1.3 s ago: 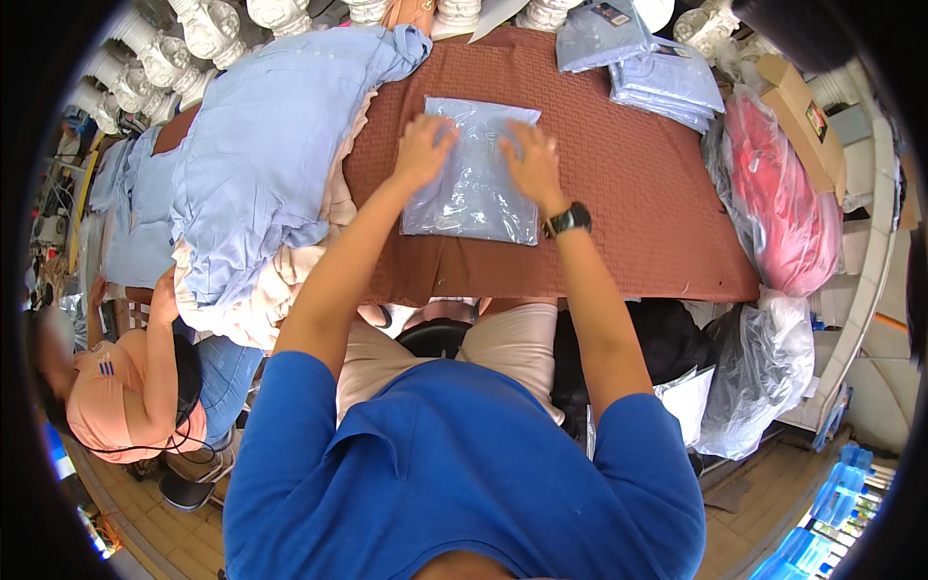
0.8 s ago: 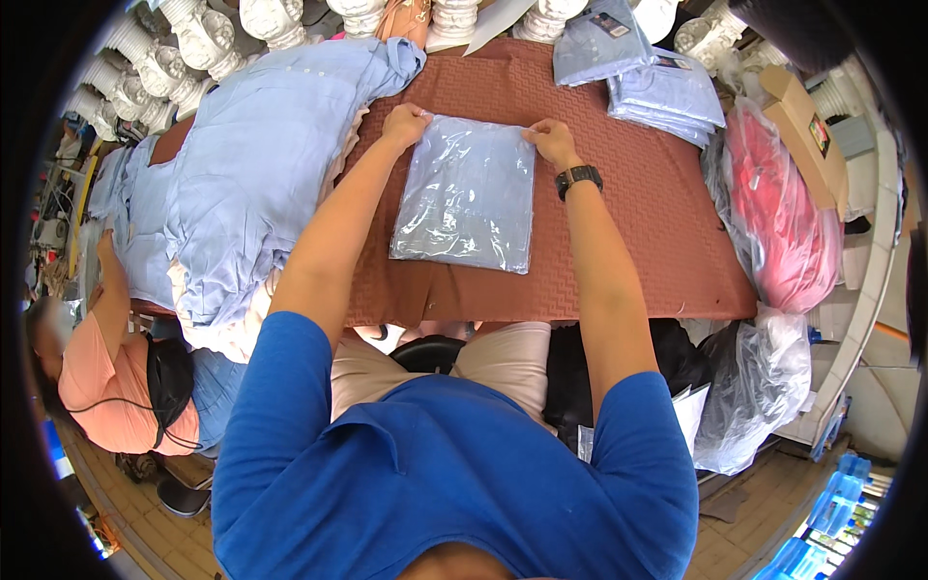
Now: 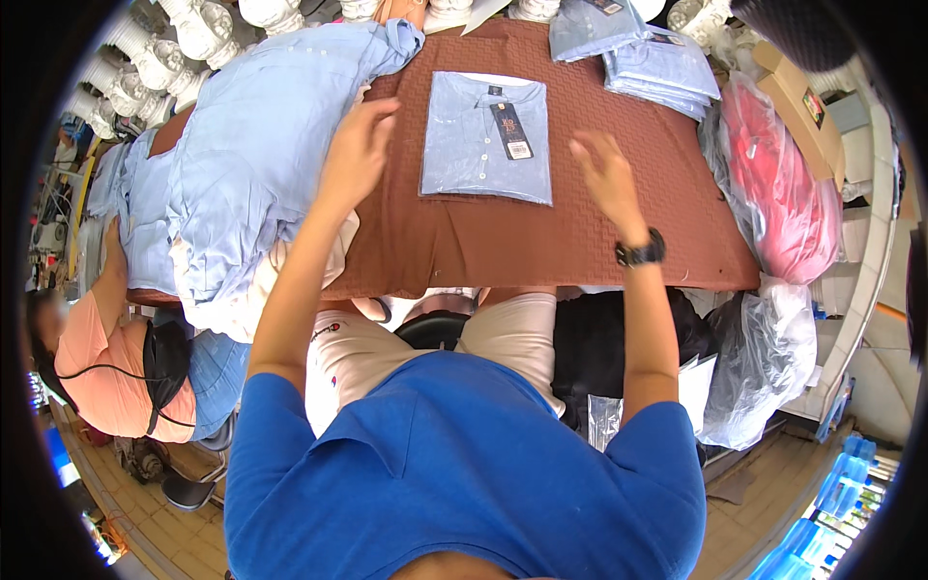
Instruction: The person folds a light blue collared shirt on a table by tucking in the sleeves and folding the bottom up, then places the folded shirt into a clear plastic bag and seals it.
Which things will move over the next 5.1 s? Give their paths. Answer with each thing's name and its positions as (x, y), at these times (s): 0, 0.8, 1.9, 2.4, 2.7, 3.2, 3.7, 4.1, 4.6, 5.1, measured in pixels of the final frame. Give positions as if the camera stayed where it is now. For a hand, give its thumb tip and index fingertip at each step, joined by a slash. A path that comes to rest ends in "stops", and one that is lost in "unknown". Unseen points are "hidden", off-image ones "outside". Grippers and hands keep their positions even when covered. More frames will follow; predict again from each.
folded light blue shirt in clear plastic bag: (487, 136) (488, 134) (543, 180) (559, 188) (565, 204) (737, 86) (721, 48) (674, 54) stops
left hand: (399, 123)/(403, 111) (490, 150)/(489, 123) (465, 195)/(451, 191) (516, 232)/(518, 233) (512, 270)/(512, 263) (419, 244)/(412, 229) (415, 250)/(410, 238) (414, 251)/(409, 241) (416, 250)/(412, 241) (420, 243)/(415, 234)
right hand: (568, 151)/(573, 133) (495, 141)/(500, 116) (609, 217)/(620, 228) (599, 219)/(586, 212) (571, 224)/(570, 209) (732, 98)/(741, 91) (710, 47)/(724, 46) (671, 64)/(679, 77) (674, 73)/(675, 77) (587, 124)/(588, 124)

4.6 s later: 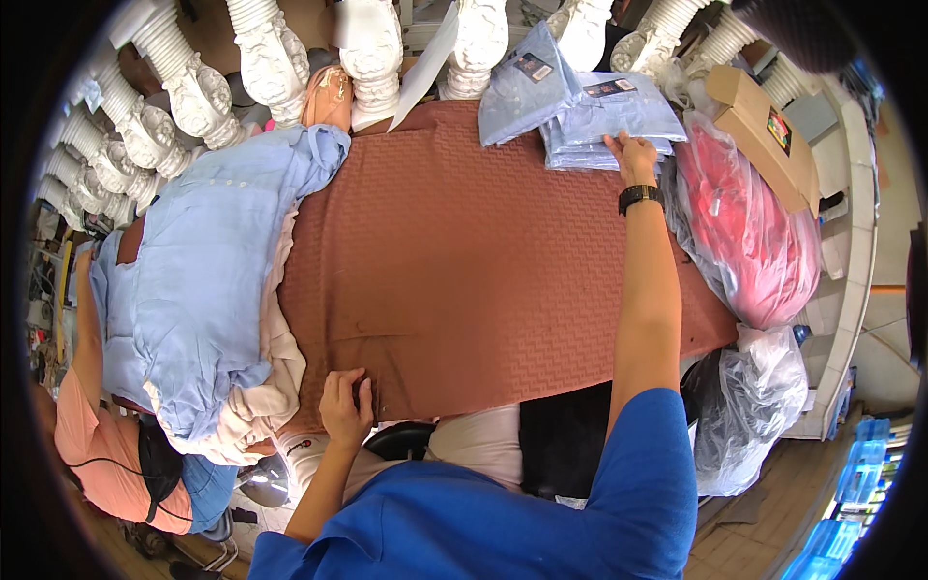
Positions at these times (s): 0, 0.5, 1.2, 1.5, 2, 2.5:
folded light blue shirt in clear plastic bag: (618, 110) (607, 134) stops
loose light blue collared shirt: (215, 258) (215, 258) (215, 258) (218, 270) (251, 247) (287, 158)
left hand: (365, 381)/(360, 374) (365, 378)/(360, 369) (152, 318)/(151, 325) (149, 291)/(144, 285) (246, 306)/(236, 280) (146, 299)/(132, 265)
right hand: (620, 131)/(622, 135) (526, 221)/(528, 218) (311, 405)/(308, 387) (286, 366)/(286, 348) (303, 229)/(295, 218) (435, 45)/(421, 43)

